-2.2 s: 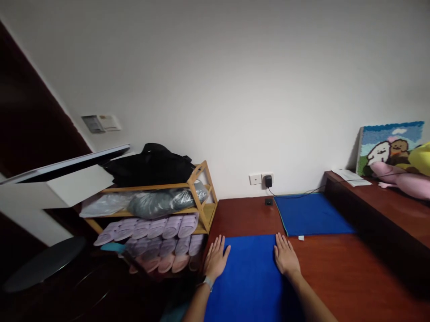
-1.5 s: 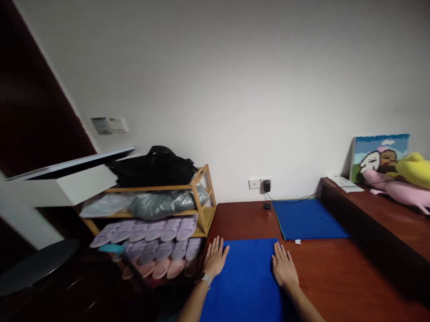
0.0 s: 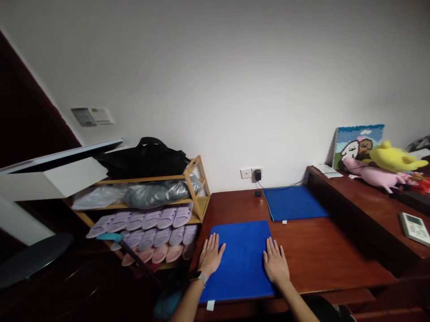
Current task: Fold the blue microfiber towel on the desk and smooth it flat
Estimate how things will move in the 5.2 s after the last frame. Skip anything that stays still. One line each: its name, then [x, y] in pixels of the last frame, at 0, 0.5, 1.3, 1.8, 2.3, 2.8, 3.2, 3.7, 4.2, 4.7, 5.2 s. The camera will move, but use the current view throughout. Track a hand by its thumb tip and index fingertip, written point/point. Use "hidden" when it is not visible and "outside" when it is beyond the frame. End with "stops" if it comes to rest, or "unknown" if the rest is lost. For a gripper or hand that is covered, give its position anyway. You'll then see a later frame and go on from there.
left hand: [224, 245]/[218, 234] [260, 254]/[257, 240] [225, 257]/[219, 243] [264, 268]/[260, 249] [218, 274]/[213, 256] [267, 282]/[265, 257] [232, 281]/[229, 259] [213, 283]/[208, 262] [269, 255]/[265, 238] [218, 253]/[213, 239] [217, 254]/[212, 240]
right hand: [264, 252]/[268, 240] [266, 253]/[266, 240] [267, 265]/[271, 251] [269, 266]/[269, 251] [269, 270]/[272, 254] [270, 281]/[271, 264] [271, 281]/[273, 264] [267, 254]/[268, 241] [267, 255]/[268, 241] [267, 254]/[269, 241] [262, 240]/[265, 230]

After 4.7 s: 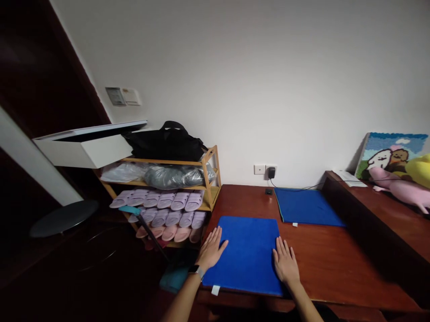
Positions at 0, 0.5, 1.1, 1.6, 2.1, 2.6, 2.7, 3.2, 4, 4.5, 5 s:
plain blue microfiber towel: [246, 252] [246, 252] [246, 252] [246, 252] [246, 252] [246, 252] [246, 252] [246, 252] [246, 252] [246, 252] [239, 263]
blue towel with green trim: [307, 207] [307, 207] [307, 207] [307, 207] [307, 207] [307, 207] [307, 207] [305, 204] [326, 255] stops
left hand: [226, 242]/[221, 228] [225, 242]/[221, 228] [261, 239]/[258, 225] [228, 231]/[223, 220] [226, 231]/[223, 220] [224, 231]/[222, 219] [224, 231]/[221, 219] [219, 231]/[220, 219] [225, 228]/[224, 218] [215, 297]/[221, 276] [188, 297]/[204, 283]
right hand: [274, 252]/[277, 240] [271, 237]/[274, 228] [272, 238]/[274, 228] [271, 238]/[274, 228] [268, 229]/[272, 220] [268, 227]/[271, 220] [271, 225]/[272, 217] [296, 217]/[296, 210] [313, 280]/[311, 263] [284, 302]/[275, 279] [288, 302]/[273, 289]

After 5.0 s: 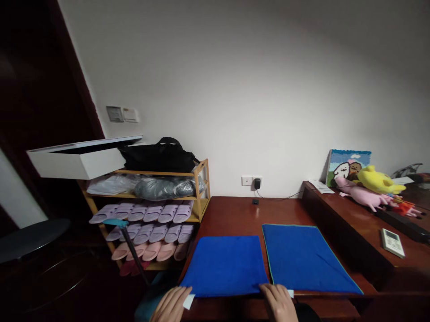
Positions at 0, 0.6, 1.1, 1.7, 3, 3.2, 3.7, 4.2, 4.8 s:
plain blue microfiber towel: [226, 266] outside [302, 214] [305, 250] [301, 251] stops
left hand: [176, 303]/[192, 289] [218, 269]/[225, 268] [271, 192]/[270, 194] [279, 272]/[286, 272] [304, 252]/[301, 243] [310, 239]/[307, 231] [298, 231]/[293, 223] [242, 228]/[243, 220] [238, 226]/[239, 219]
right hand: [270, 295]/[257, 285] [349, 297]/[335, 283] [348, 198]/[338, 195] [350, 274]/[343, 272] [325, 249]/[322, 241] [315, 233]/[313, 227] [312, 233]/[312, 226] [312, 235]/[312, 228] [301, 238]/[300, 229]

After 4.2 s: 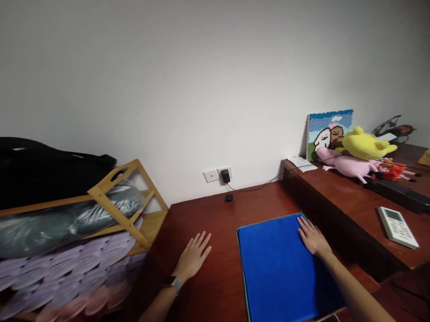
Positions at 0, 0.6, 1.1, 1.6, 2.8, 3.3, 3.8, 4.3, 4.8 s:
plain blue microfiber towel: [286, 267] [286, 267] [286, 267] [286, 267] [294, 280] [294, 276] [292, 284] [278, 293] [277, 295]
blue towel with green trim: [284, 267] [284, 267] [284, 267] [284, 267] [291, 280] [291, 277] [290, 284] [272, 296] [271, 298]
left hand: [210, 248]/[211, 235] [203, 246]/[205, 234] [203, 245]/[205, 234] [197, 248]/[201, 239] outside outside outside outside outside
right hand: [299, 230]/[298, 219] [286, 243]/[284, 228] [281, 257]/[281, 240] [310, 281]/[302, 264] [350, 283]/[347, 286] [351, 285]/[353, 294] unknown

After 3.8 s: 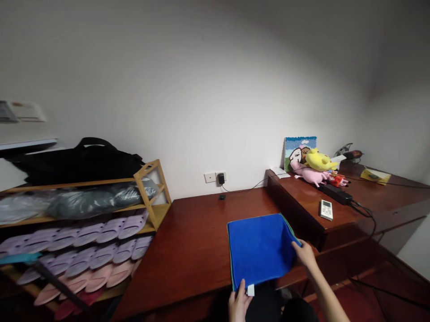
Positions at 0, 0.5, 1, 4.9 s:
plain blue microfiber towel: [261, 249] [249, 249] [249, 249] hidden
blue towel with green trim: [259, 249] [245, 251] [245, 251] hidden
left hand: [244, 279]/[243, 282] [244, 284]/[242, 279] [246, 278]/[243, 274] outside

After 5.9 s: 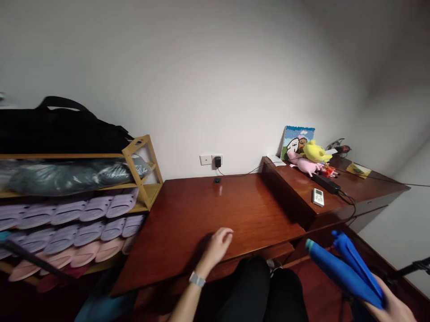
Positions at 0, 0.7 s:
plain blue microfiber towel: [357, 263] [222, 197]
blue towel with green trim: [339, 271] [215, 197]
left hand: [229, 234]/[232, 232] [170, 230]/[172, 221]
right hand: [355, 292]/[350, 267] [203, 179]/[207, 179]

